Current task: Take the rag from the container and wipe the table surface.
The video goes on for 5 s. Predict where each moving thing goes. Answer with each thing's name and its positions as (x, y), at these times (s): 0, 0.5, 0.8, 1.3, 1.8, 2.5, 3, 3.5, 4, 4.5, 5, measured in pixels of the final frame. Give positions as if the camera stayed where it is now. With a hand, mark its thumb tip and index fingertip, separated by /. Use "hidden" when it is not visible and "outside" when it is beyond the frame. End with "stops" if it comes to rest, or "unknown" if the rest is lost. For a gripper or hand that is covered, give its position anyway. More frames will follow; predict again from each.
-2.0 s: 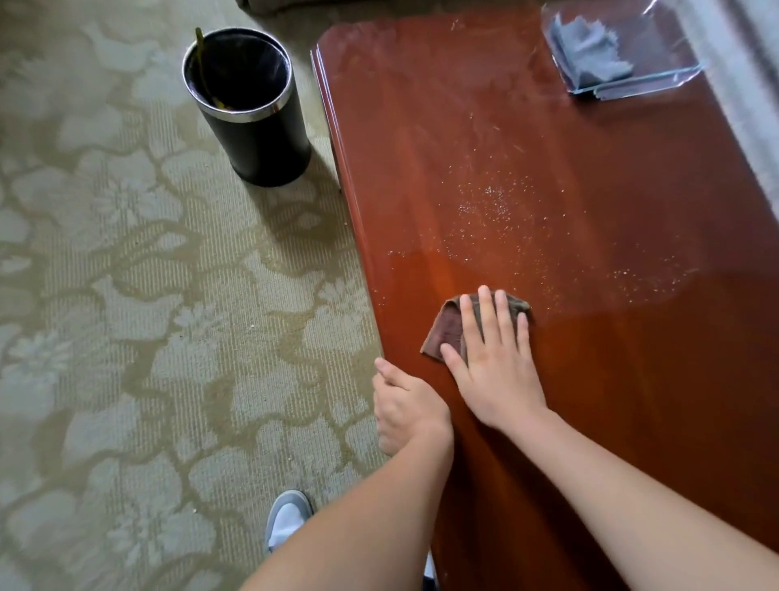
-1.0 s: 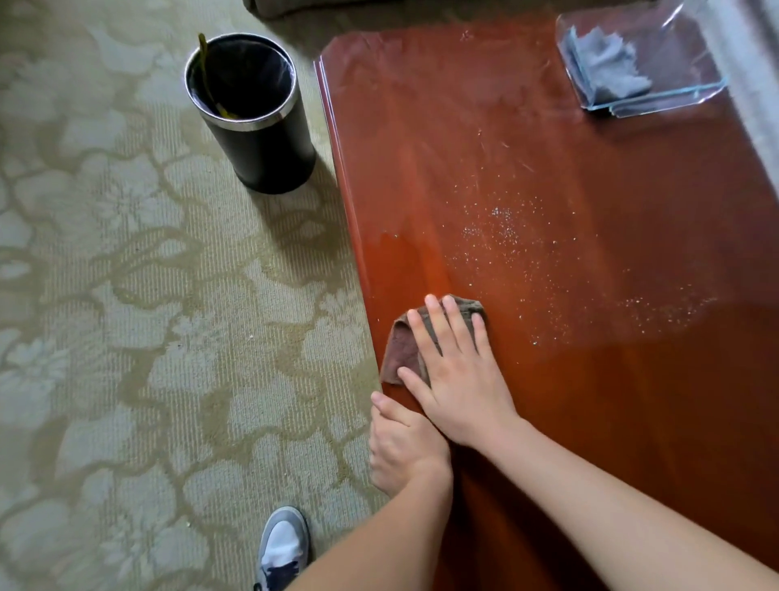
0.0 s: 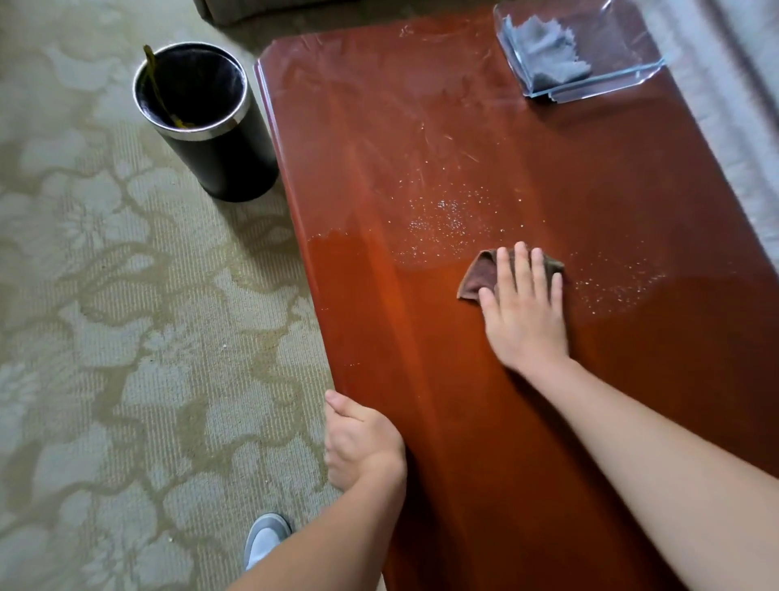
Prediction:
brown rag: (508, 277) (441, 342) (612, 281) (643, 286) (650, 307) (712, 213) (746, 308) (692, 177) (704, 225) (620, 240) (777, 349)
left hand: (326, 393)/(327, 390) (372, 381)/(336, 354) (497, 322)/(489, 281) (528, 298)/(504, 274) (525, 302)/(505, 273) (520, 303)/(503, 273) (523, 303)/(503, 274) (527, 304)/(500, 277) (529, 302)/(501, 275) (531, 300)/(503, 274) (522, 302)/(502, 274)
right hand: (488, 286)/(511, 249) (436, 370)/(430, 320) (600, 291)/(614, 256) (628, 297)/(641, 263) (632, 321)/(650, 280) (684, 208)/(728, 195) (725, 307)/(771, 296) (668, 177)/(702, 159) (690, 230)/(712, 203) (609, 253)/(619, 214) (763, 344)/outside

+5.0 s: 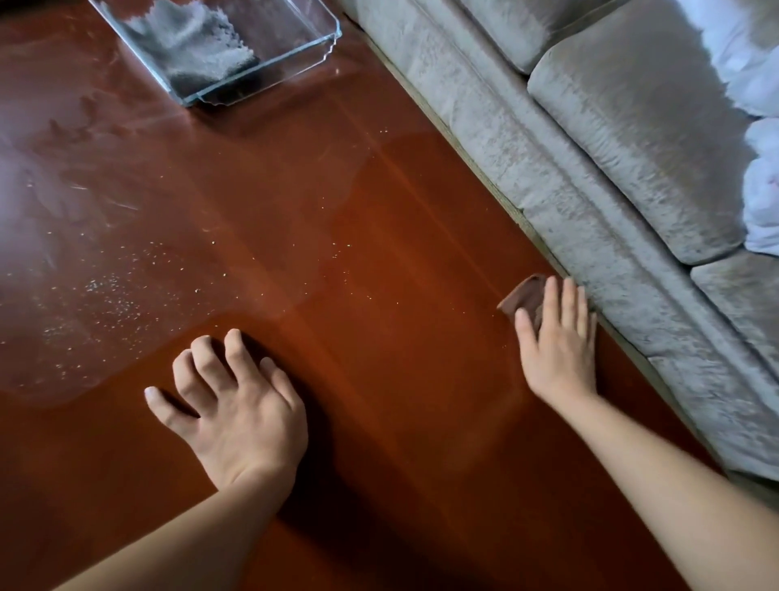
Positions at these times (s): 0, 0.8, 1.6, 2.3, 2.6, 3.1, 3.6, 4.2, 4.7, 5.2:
brown rag: (539, 306) (478, 261) (331, 242) (116, 341) (67, 489) outside outside outside (51, 373) (230, 204)
left hand: (260, 367)/(225, 341) (262, 368)/(226, 343) (261, 364)/(230, 339) outside outside outside outside outside outside outside
right hand: (523, 309)/(555, 282) (481, 272)/(486, 236) (323, 261)/(331, 217) (92, 392)/(120, 318) (55, 556)/(48, 471) outside outside outside (34, 424)/(23, 354) (211, 228)/(231, 190)

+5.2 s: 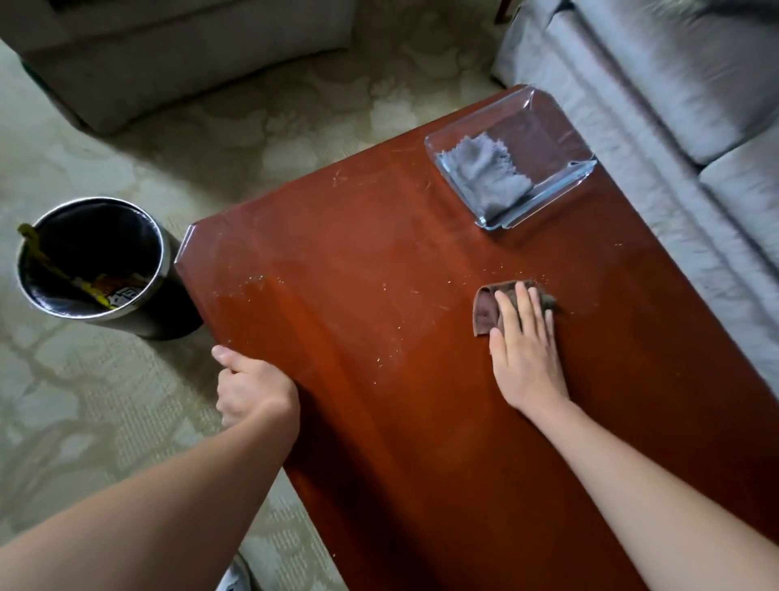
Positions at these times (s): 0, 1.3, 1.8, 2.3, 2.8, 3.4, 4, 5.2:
brown rag: (509, 308) (604, 271) (593, 274) (660, 256) (626, 216) (601, 374) (733, 349) (579, 321)
left hand: (211, 351)/(236, 370) (532, 340)/(529, 312) (528, 341)/(528, 307) (529, 340)/(529, 307) (529, 339)/(528, 308) (531, 337)/(528, 304) (532, 336)/(531, 302) (542, 332)/(531, 308)
right hand: (496, 327)/(502, 293) (592, 286)/(596, 256) (580, 291)/(584, 260) (655, 270)/(667, 247) (610, 224)/(641, 210) (609, 410)/(605, 367) (750, 347)/(744, 338) (587, 350)/(581, 313)

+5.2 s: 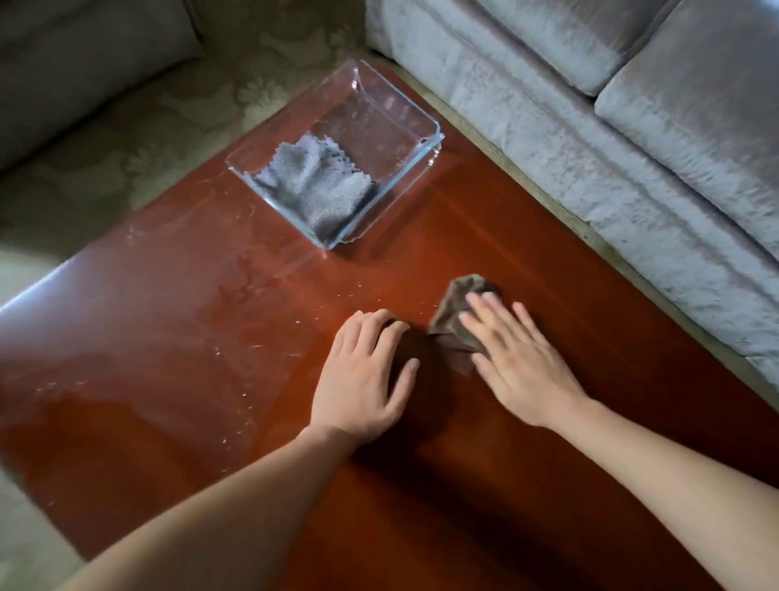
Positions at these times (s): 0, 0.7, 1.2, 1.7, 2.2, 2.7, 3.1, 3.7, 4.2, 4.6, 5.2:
brown rag: (465, 320) (205, 436) (248, 533) (109, 428) (53, 443) (67, 432) outside (188, 415) (58, 297) (196, 335) (108, 258)
left hand: (410, 354)/(400, 325) (40, 434)/outside (36, 434)/outside outside/(32, 395) outside/(2, 358) outside outside/(12, 352) outside outside outside outside
right hand: (478, 353)/(466, 310) (202, 477)/(205, 410) outside/(234, 510) (80, 486)/(93, 411) (13, 510)/(25, 434) (46, 476)/(63, 409) outside (191, 457)/(183, 401) (43, 303)/(43, 266) (191, 370)/(201, 318) (109, 272)/(107, 251)

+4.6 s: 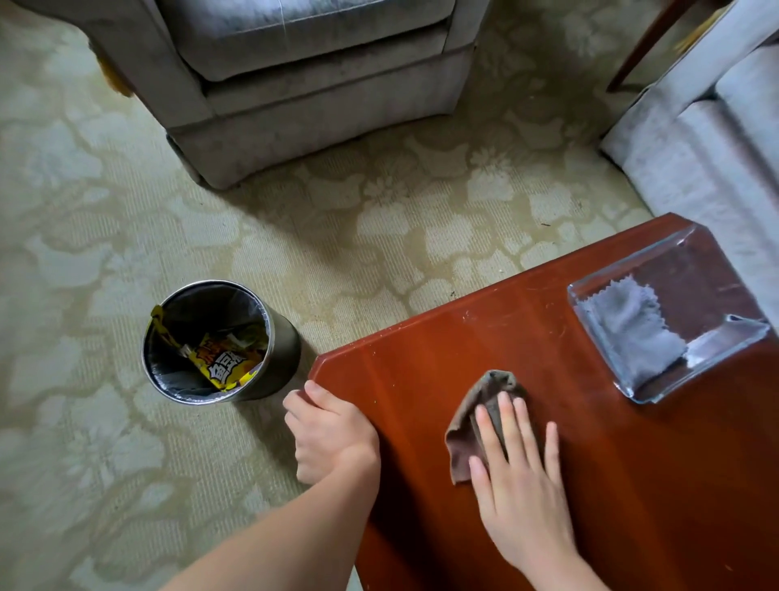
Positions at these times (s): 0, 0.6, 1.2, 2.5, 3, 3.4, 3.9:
brown rag: (484, 424) (435, 323) (516, 434) (529, 389) (380, 344) (348, 397) outside
left hand: (304, 385)/(299, 395) (303, 386)/(301, 395) (401, 409)/(390, 365) (464, 375)/(454, 339) (306, 369)/(284, 357) (299, 355)/(299, 351) (387, 363)/(363, 331)
right hand: (478, 458)/(488, 408) (434, 340)/(425, 314) (525, 469)/(524, 424) (537, 418)/(554, 373) (381, 375)/(390, 325) (332, 461)/(336, 405) outside

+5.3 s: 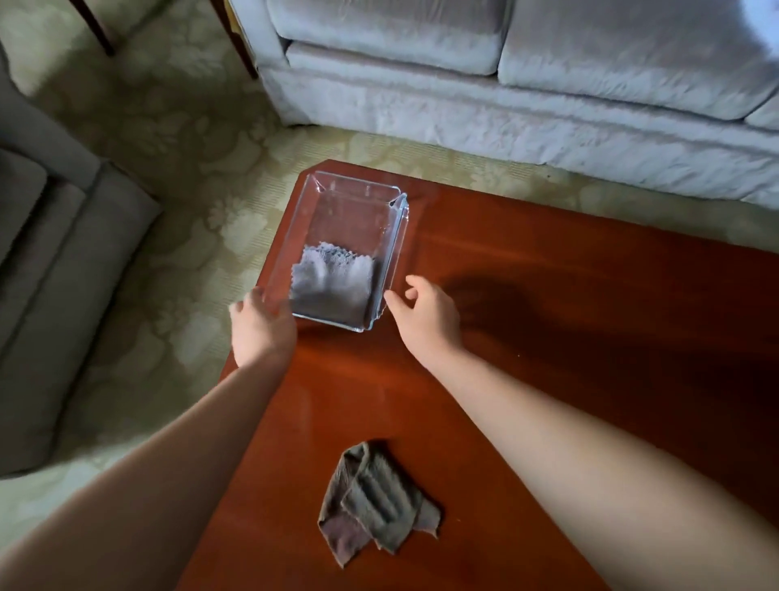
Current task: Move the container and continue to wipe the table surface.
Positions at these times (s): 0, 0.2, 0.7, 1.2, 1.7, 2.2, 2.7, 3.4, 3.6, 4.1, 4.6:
brown rag: (375, 503) (375, 503) (375, 503) (375, 503) (360, 493) (281, 342) (309, 322) (326, 263) (354, 298) (332, 191) (397, 199)
clear plastic container with grey cloth: (344, 251) (344, 251) (440, 269) (559, 327) (553, 325) stops
left hand: (276, 298)/(266, 294) (279, 280)/(276, 274) (367, 303)/(369, 298) (491, 358)/(483, 350) (228, 375)/(213, 368) (201, 345)/(241, 360) (218, 345)/(243, 361) (230, 328)/(243, 344) (258, 263)/(268, 280) (273, 258)/(274, 270) (275, 260)/(275, 271)
right hand: (390, 293)/(409, 280) (368, 274)/(387, 280) (479, 302)/(488, 299) (600, 367)/(614, 363) (358, 552)/(346, 494) (252, 388)/(245, 347) (275, 352)/(265, 313) (296, 287)/(294, 253) (321, 317)/(318, 283) (305, 193)/(311, 165) (362, 195)/(383, 166)

